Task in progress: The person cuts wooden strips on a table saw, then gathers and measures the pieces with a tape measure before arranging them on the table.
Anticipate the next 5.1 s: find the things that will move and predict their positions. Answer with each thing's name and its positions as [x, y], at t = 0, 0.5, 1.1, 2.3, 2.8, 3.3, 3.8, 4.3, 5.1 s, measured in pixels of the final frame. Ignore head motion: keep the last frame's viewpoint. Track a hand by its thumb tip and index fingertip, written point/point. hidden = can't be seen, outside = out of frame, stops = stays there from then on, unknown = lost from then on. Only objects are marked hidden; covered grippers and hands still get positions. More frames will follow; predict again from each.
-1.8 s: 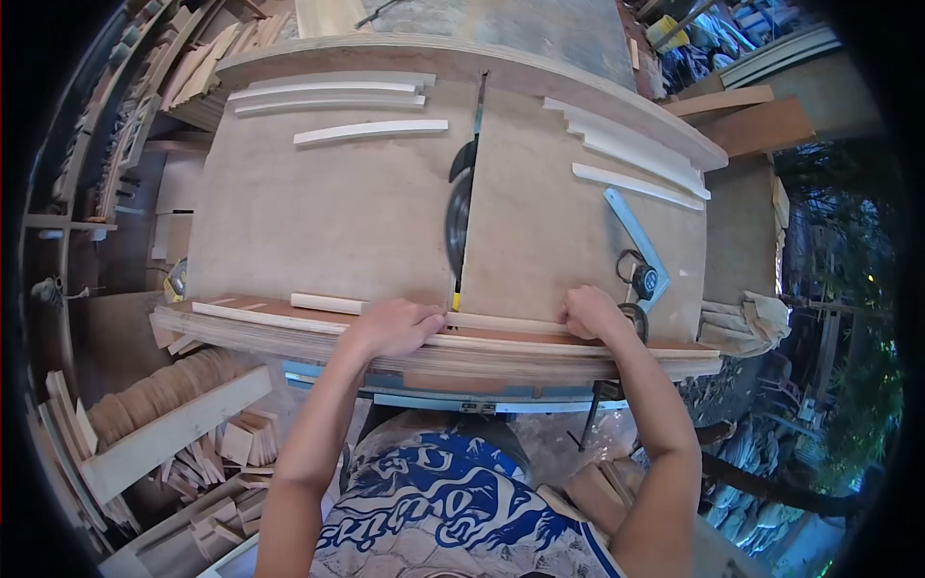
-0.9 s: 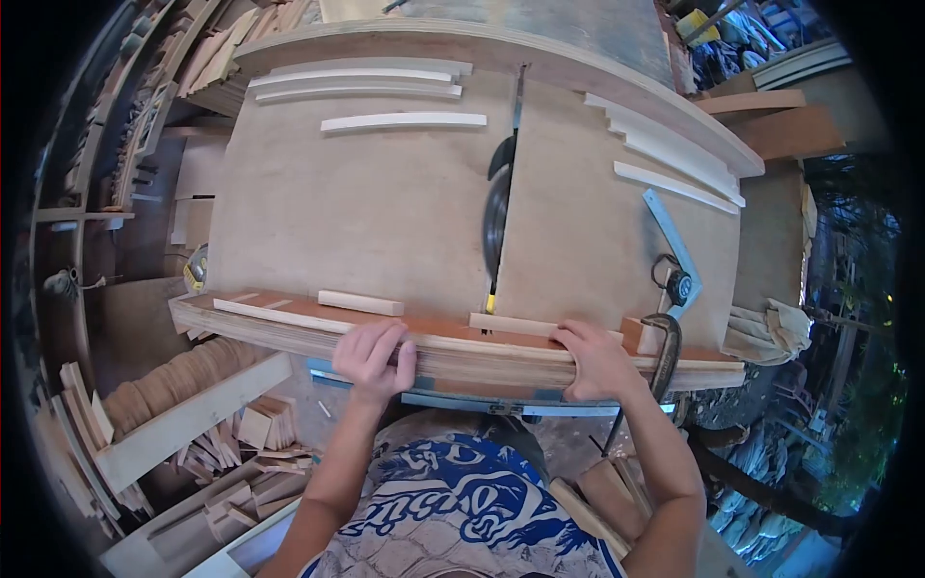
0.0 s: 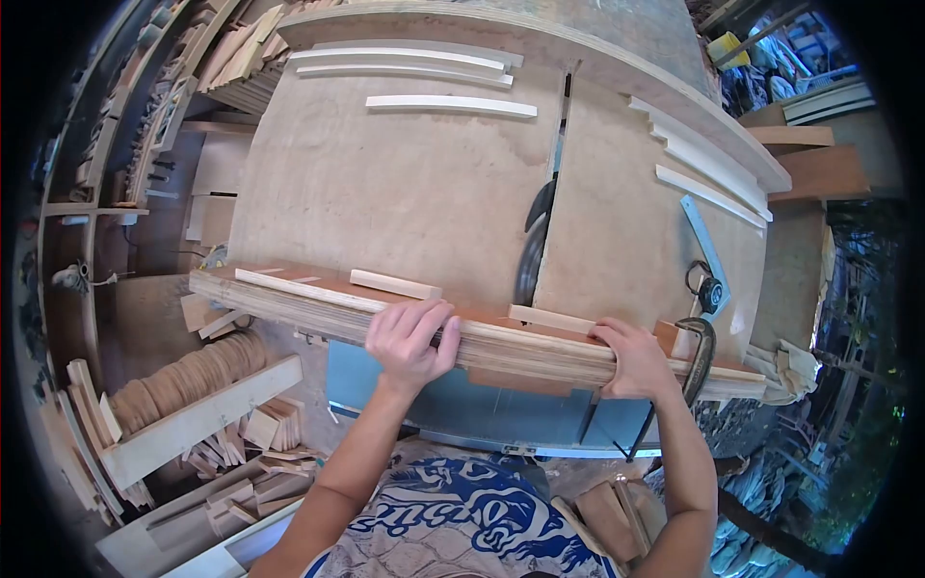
plywood crosscut sled: [520, 198] [524, 166] [511, 220] [504, 234] stops
pale wooden strip: [581, 327] [587, 294] [574, 357] [535, 304] [315, 272] [374, 262] [378, 255] [379, 254] [371, 272]
pale wooden strip: [451, 103] [451, 103] [451, 103] [249, 287] [264, 363] [330, 333] [332, 325] [330, 332] [319, 361]
left hand: [449, 311]/[447, 306] [460, 266]/[453, 262] [450, 353]/[438, 352] [310, 235]/[305, 220] [299, 312]/[299, 268] [362, 299]/[363, 266] [366, 297]/[370, 267] [364, 302]/[367, 273] [356, 330]/[350, 285]
right hand: [606, 386]/[596, 332] [613, 351]/[601, 299] [592, 407]/[582, 357] [522, 418]/[519, 356] [324, 329]/[318, 274] [370, 297]/[363, 267] [377, 294]/[365, 262] [372, 294]/[367, 260] [369, 330]/[363, 294]

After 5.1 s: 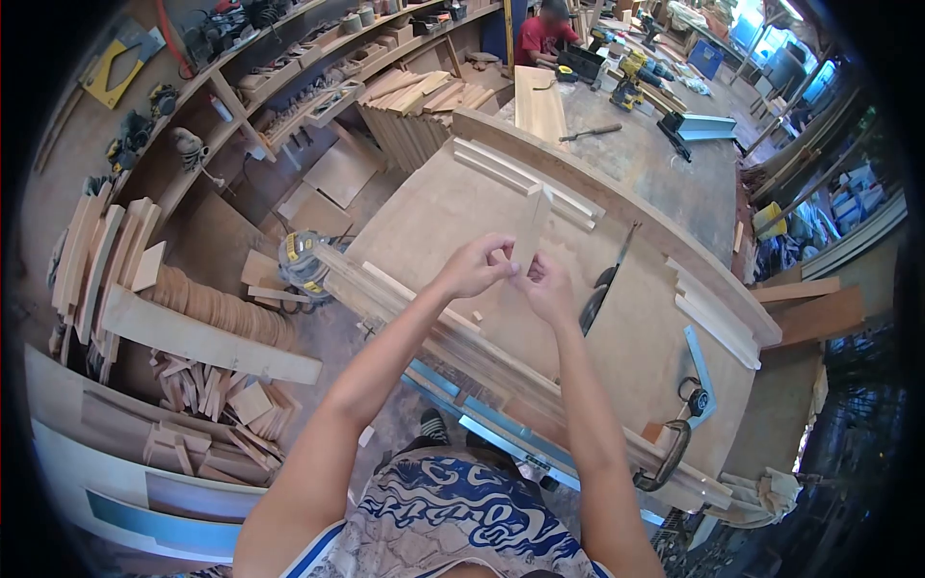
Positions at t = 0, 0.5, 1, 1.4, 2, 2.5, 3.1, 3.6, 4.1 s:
pale wooden strip: [530, 238] [524, 247] [525, 261] [526, 265] [535, 265] [531, 263] [509, 246] [507, 235] [473, 234]
pale wooden strip: [522, 238] [515, 248] [516, 260] [517, 265] [526, 266] [521, 263] [504, 238] [481, 189] [447, 226]
left hand: [513, 261]/[516, 240] [527, 235]/[527, 218] [522, 261]/[522, 239] [522, 269]/[524, 249] [526, 270]/[528, 246] [521, 270]/[523, 244] [516, 243]/[516, 233] [487, 188]/[484, 188] [455, 207]/[456, 197]
right hand: [510, 272]/[514, 252] [511, 273]/[512, 248] [511, 288]/[513, 262] [511, 290]/[513, 268] [515, 291]/[517, 271] [512, 292]/[516, 272] [509, 264]/[513, 248] [508, 237]/[499, 231] [477, 232]/[483, 227]

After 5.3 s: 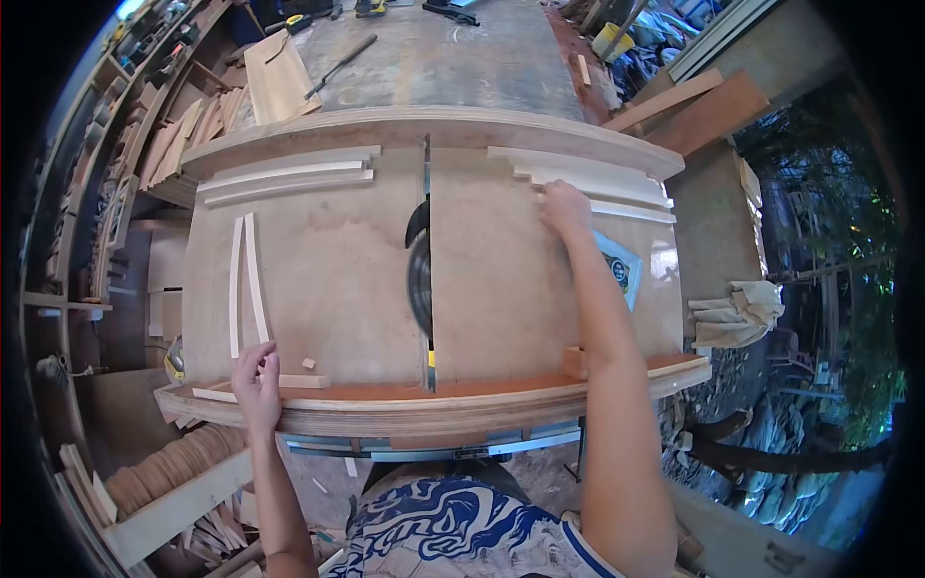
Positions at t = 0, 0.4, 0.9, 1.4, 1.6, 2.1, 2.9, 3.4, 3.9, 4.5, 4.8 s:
pale wooden strip: [607, 197] [607, 197] [590, 192] [614, 172] [512, 303] [383, 418] [444, 377] [438, 378] [425, 388] [436, 363] [447, 374]
left hand: [272, 352]/[272, 341] [274, 353]/[275, 344] [271, 354]/[271, 345] [265, 357]/[270, 345] [284, 370]/[305, 343] [270, 413]/[290, 393] [349, 372]/[344, 373] [341, 370]/[335, 381] [334, 389]/[335, 376] [335, 359]/[339, 345] [343, 377]/[349, 372]
right hand: [545, 205]/[546, 192] [533, 188]/[531, 178] [534, 194]/[532, 180] [644, 145]/[649, 98] [409, 390]/[391, 263] [306, 431]/[289, 404] [472, 390]/[488, 369] [473, 397]/[488, 372] [436, 383]/[434, 367] [535, 348]/[541, 332] [565, 349]/[567, 337]

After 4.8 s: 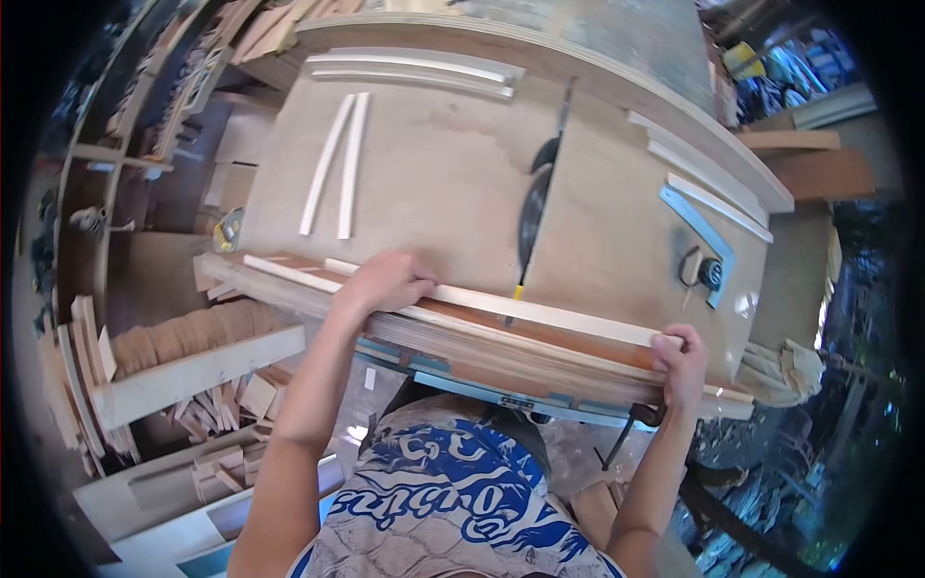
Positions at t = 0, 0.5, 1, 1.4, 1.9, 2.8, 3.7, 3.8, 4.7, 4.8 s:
plywood crosscut sled: [520, 202] [520, 202] [520, 202] [520, 202] [520, 202] [520, 202] [519, 203] [521, 202] [521, 174] [520, 175]
pale wooden strip: [542, 314] [530, 321] [529, 320] [523, 321] [523, 321] [527, 320] [524, 318] [524, 315] [529, 310] [530, 317]
left hand: [429, 282]/[434, 280] [439, 281]/[429, 285] [440, 276]/[427, 282] [427, 278]/[423, 278] [423, 287]/[424, 282] [421, 278]/[411, 282] [391, 294]/[393, 284] [392, 287]/[393, 280] [398, 267]/[396, 261] [409, 270]/[397, 271]
right hand: [661, 331]/[665, 320] [635, 333]/[625, 333] [623, 338]/[619, 341] [618, 336]/[614, 331] [623, 345]/[617, 339] [634, 343]/[624, 339] [580, 388]/[576, 333] [579, 389]/[575, 333] [576, 376]/[573, 327] [573, 379]/[571, 328]

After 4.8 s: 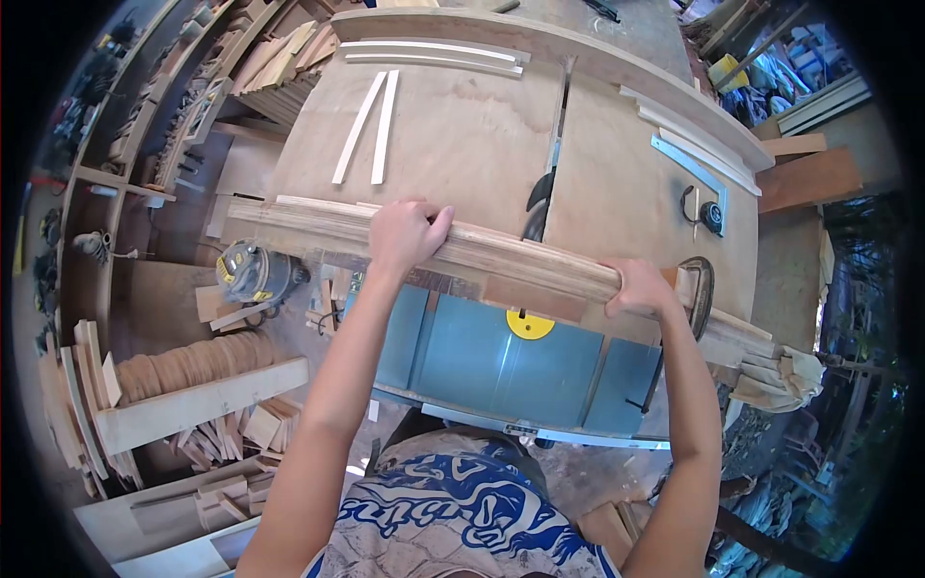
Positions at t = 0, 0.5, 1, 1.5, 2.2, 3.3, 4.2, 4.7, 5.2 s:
plywood crosscut sled: [528, 150] [518, 221] [522, 218] [522, 218] [522, 218] [523, 215] [518, 183] [503, 254] [512, 251]
pale wooden strip: [561, 256] [572, 346] [563, 332] [557, 316] [575, 328] [574, 317] [563, 341] [537, 424] [560, 403]
short wooden offcut: hidden [465, 315] [390, 297] [332, 363] stops
left hand: [449, 206]/[435, 214] [470, 291]/[444, 290] [436, 275]/[425, 279] [475, 310]/[480, 304] [506, 303]/[504, 302] [466, 320]/[465, 305] [466, 304]/[454, 304] [427, 392]/[415, 397] [462, 387]/[479, 382]
right hand: [612, 307]/[599, 263] [584, 394]/[584, 345] [578, 340]/[580, 330] [567, 318]/[572, 305] [635, 332]/[624, 334] [592, 374]/[585, 329] [582, 379]/[578, 331] [549, 452]/[563, 405] [585, 426]/[595, 413]

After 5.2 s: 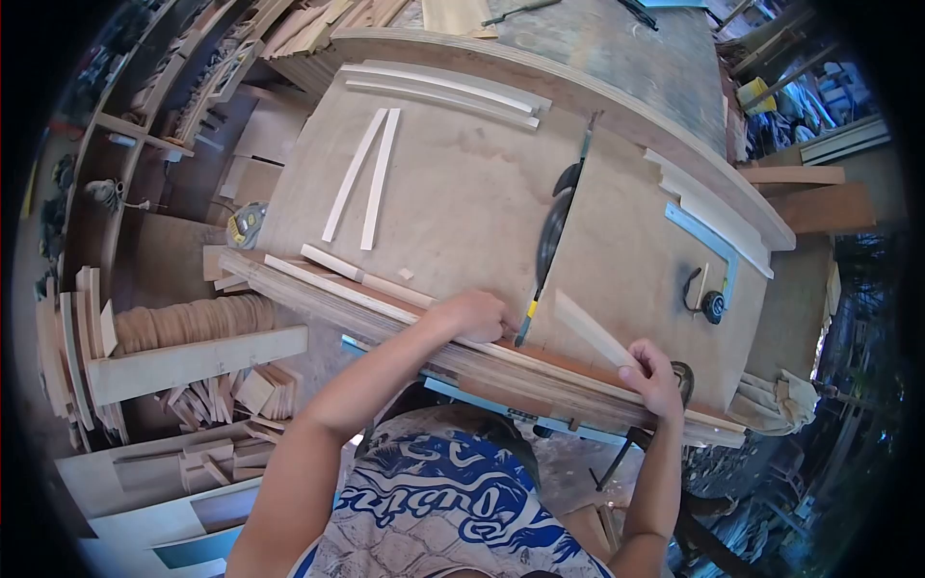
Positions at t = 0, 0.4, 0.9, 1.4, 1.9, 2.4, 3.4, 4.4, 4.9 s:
pale wooden strip: [601, 337] [465, 207] [409, 154] [397, 146] [391, 156] stops
pale wooden strip: hidden hidden [732, 216] [732, 208] [769, 193] [626, 331] [557, 336] [538, 334] [532, 330]
left hand: [500, 327]/[515, 326] [460, 301]/[451, 302] [447, 266]/[442, 262] [393, 185]/[400, 160] [424, 177]/[428, 161] [455, 259]/[464, 259] [449, 291]/[452, 289] [444, 314]/[443, 301] [441, 306]/[439, 297]
right hand: [618, 369]/[626, 359] [493, 247]/[484, 223] [472, 157]/[473, 144] [680, 185]/[680, 172] [753, 155]/[756, 145] [765, 324]/[770, 311] [644, 358]/[644, 358] [584, 404]/[580, 352] [579, 399]/[574, 352]

